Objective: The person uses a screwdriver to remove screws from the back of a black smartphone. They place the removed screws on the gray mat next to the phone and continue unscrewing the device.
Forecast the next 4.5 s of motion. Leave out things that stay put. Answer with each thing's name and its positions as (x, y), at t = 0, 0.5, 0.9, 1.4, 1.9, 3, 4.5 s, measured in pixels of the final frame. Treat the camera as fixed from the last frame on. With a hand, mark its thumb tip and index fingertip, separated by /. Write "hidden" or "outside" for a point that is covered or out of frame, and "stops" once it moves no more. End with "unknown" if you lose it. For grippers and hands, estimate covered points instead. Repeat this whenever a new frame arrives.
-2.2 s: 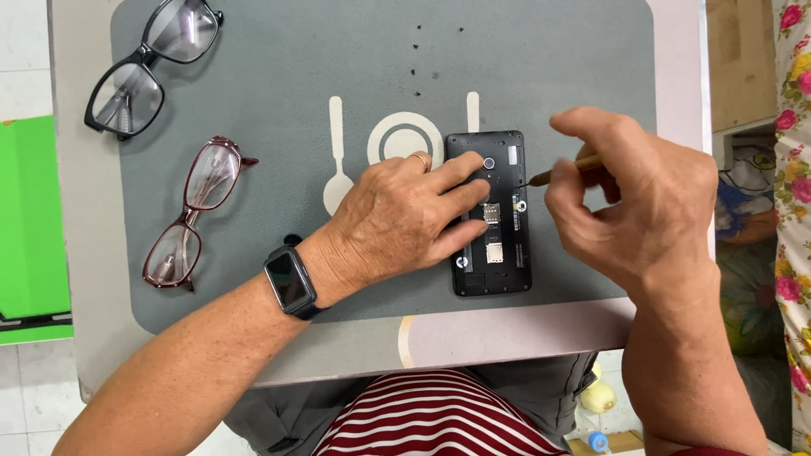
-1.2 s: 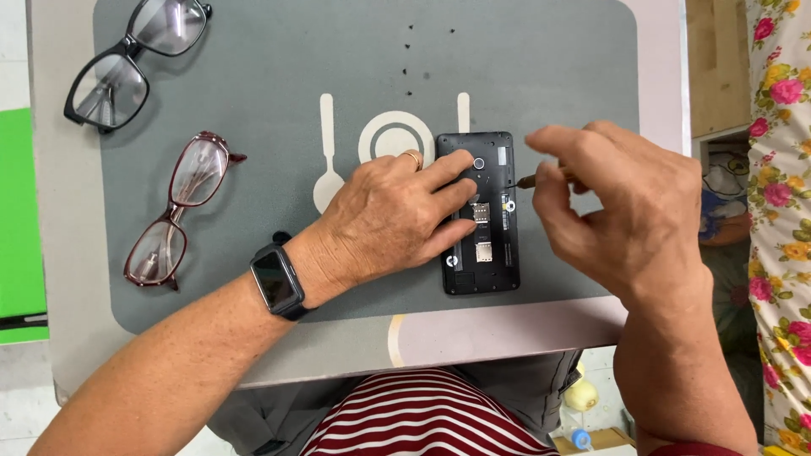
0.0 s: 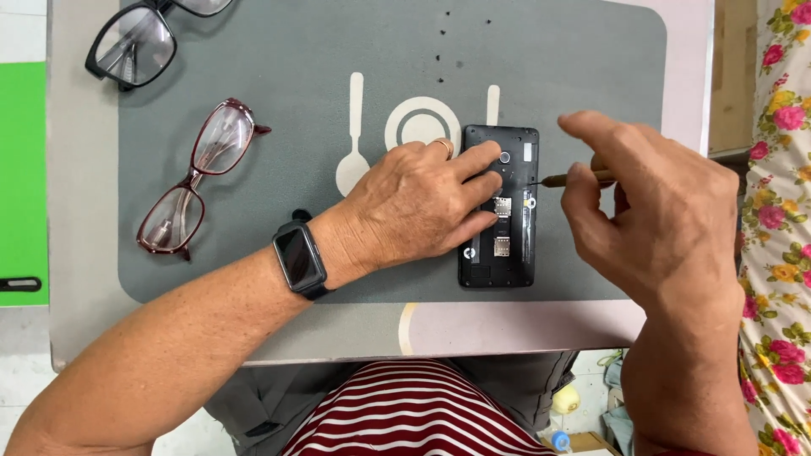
right hand: (592, 161)/(564, 126) (578, 150)/(563, 127) (568, 171)/(563, 123) (561, 152)/(570, 128) (585, 166)/(549, 138) (578, 150)/(575, 127) (577, 173)/(563, 133)

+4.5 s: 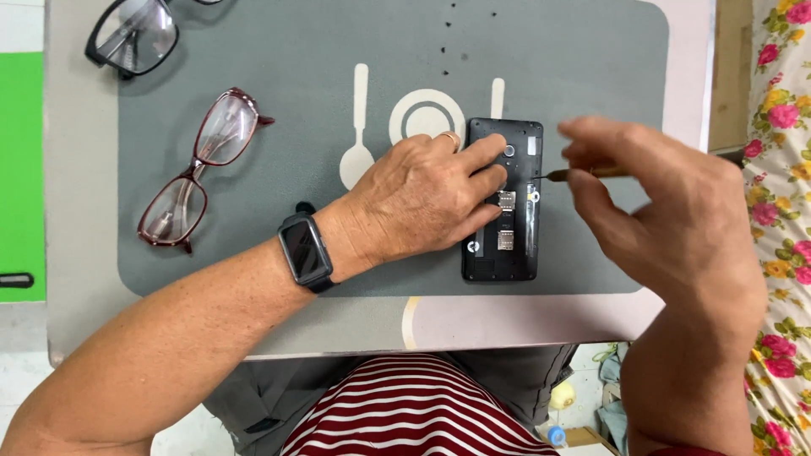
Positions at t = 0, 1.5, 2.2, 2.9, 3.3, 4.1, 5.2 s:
left hand: (498, 207)/(481, 181) (493, 207)/(486, 179) (493, 207)/(488, 179) (494, 207)/(495, 174) (496, 205)/(499, 174) (492, 207)/(487, 178) (498, 210)/(483, 179)
right hand: (582, 166)/(569, 126) (567, 175)/(552, 135) (575, 173)/(578, 137) (569, 167)/(564, 129) (570, 169)/(560, 134) (593, 155)/(569, 128) (584, 170)/(551, 139)

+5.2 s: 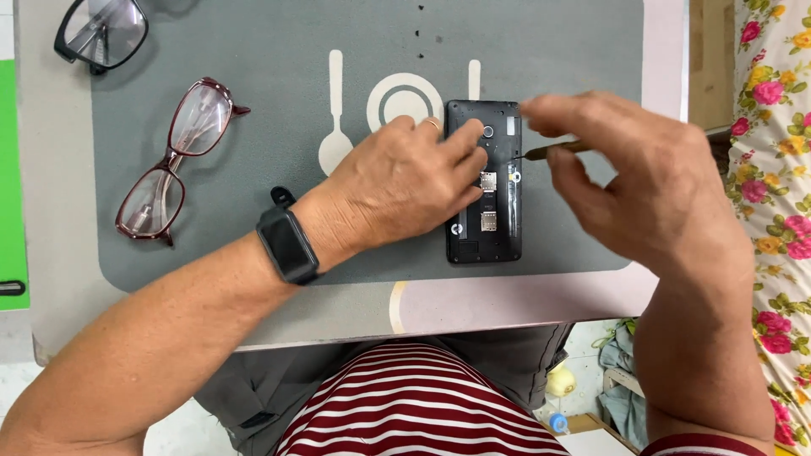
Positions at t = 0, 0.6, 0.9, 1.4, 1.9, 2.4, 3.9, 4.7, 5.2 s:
left hand: (482, 191)/(464, 159) (466, 161)/(457, 168) (482, 171)/(455, 168) (483, 179)/(461, 160) (483, 176)/(458, 164) (481, 172)/(456, 170) (477, 178)/(462, 164) stops
right hand: (562, 142)/(526, 112) (552, 127)/(541, 95) (558, 122)/(539, 100) (567, 125)/(549, 90) (570, 145)/(529, 110) (557, 118)/(560, 87) (556, 120)/(561, 95) (572, 133)/(565, 73) (566, 140)/(559, 76)

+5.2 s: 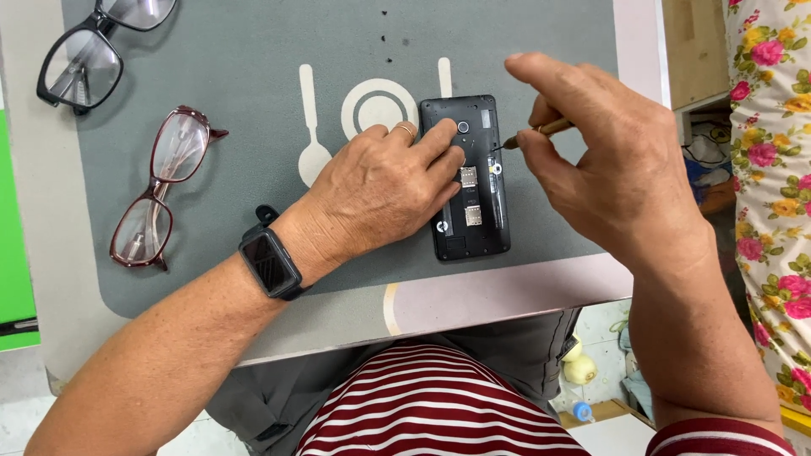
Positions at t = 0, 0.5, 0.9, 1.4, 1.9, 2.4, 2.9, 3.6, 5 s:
brass precision screwdriver: (547, 129) (550, 131) (554, 130) (554, 139) (575, 49) (518, 5) (514, 6) (526, 7) hidden
tiny black screw: hidden hidden hidden hidden (484, 57) (442, 11) (435, 13) stops
left hand: (457, 175)/(440, 161) (459, 173)/(442, 157) (456, 174)/(438, 162) (457, 173)/(443, 157) (449, 178)/(443, 158) (412, 39)/(404, 29) (433, 19)/(428, 13) (423, 1)/outside (462, 160)/(487, 154)
right hand: (535, 127)/(515, 66) (528, 122)/(512, 81) (534, 120)/(525, 81) (555, 134)/(517, 97) (581, 29)/outside outside outside outside (654, 43)/(668, 54)

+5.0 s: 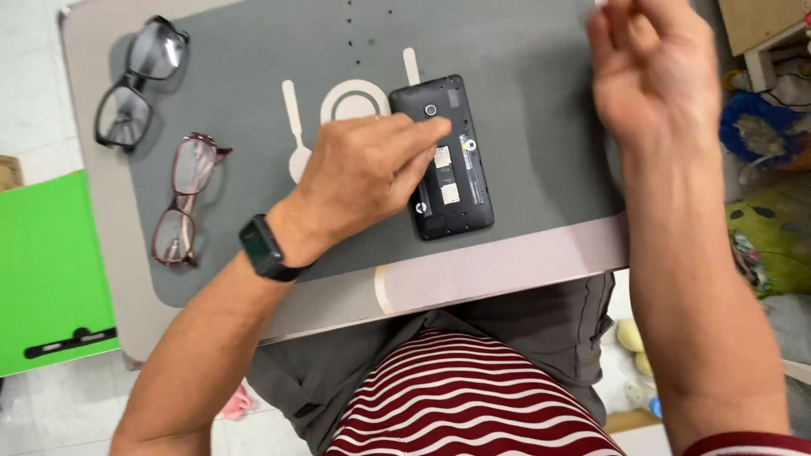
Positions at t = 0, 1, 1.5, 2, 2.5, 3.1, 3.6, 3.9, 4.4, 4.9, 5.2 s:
brass precision screwdriver: hidden (556, 179) (476, 185) (507, 174) (507, 170) (502, 173) stops
left hand: (424, 141)/(442, 131) (437, 162)/(420, 146) (438, 164)/(420, 144) (438, 164)/(412, 155) stops
right hand: outside (551, 150)/(594, 128) (494, 169)/(466, 174) (483, 153)/(479, 137) (487, 152)/(477, 131) (481, 150)/(470, 146) (498, 169)/(474, 150) (490, 157)/(478, 153) (486, 162)/(471, 152) (495, 173)/(471, 152) (495, 167)/(472, 147)

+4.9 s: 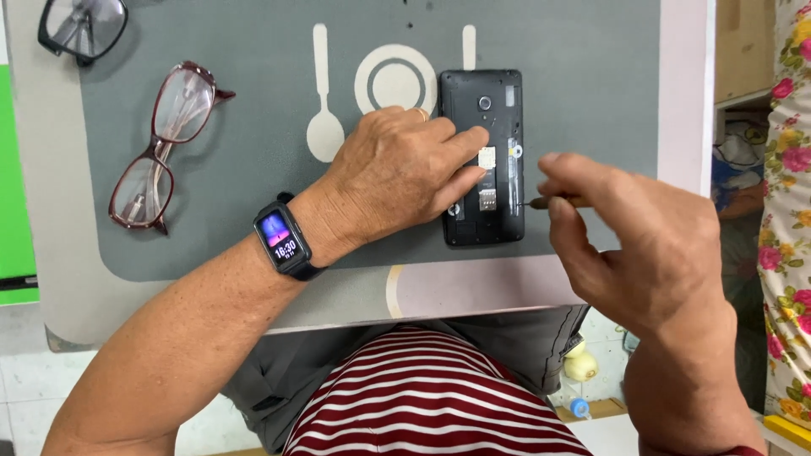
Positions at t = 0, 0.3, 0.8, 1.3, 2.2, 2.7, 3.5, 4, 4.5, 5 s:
brass precision screwdriver: (570, 201) (576, 200) (582, 196) (574, 206) (585, 208) stops
left hand: (480, 164)/(463, 145) (479, 168)/(463, 146) (477, 166)/(460, 149) (480, 164)/(460, 149) (489, 181)/(477, 142) (482, 184)/(489, 137) (495, 192)/(456, 162) (482, 173)/(475, 136) (482, 172)/(457, 153) (483, 173)/(453, 158)
right hand: (565, 194)/(548, 166) (565, 188)/(551, 162) (576, 184)/(552, 162) (589, 170)/(571, 190) (569, 174)/(561, 164) (587, 185)/(555, 160) (550, 191)/(554, 154) (561, 171)/(576, 152) (573, 201)/(540, 167) (562, 187)/(549, 156)

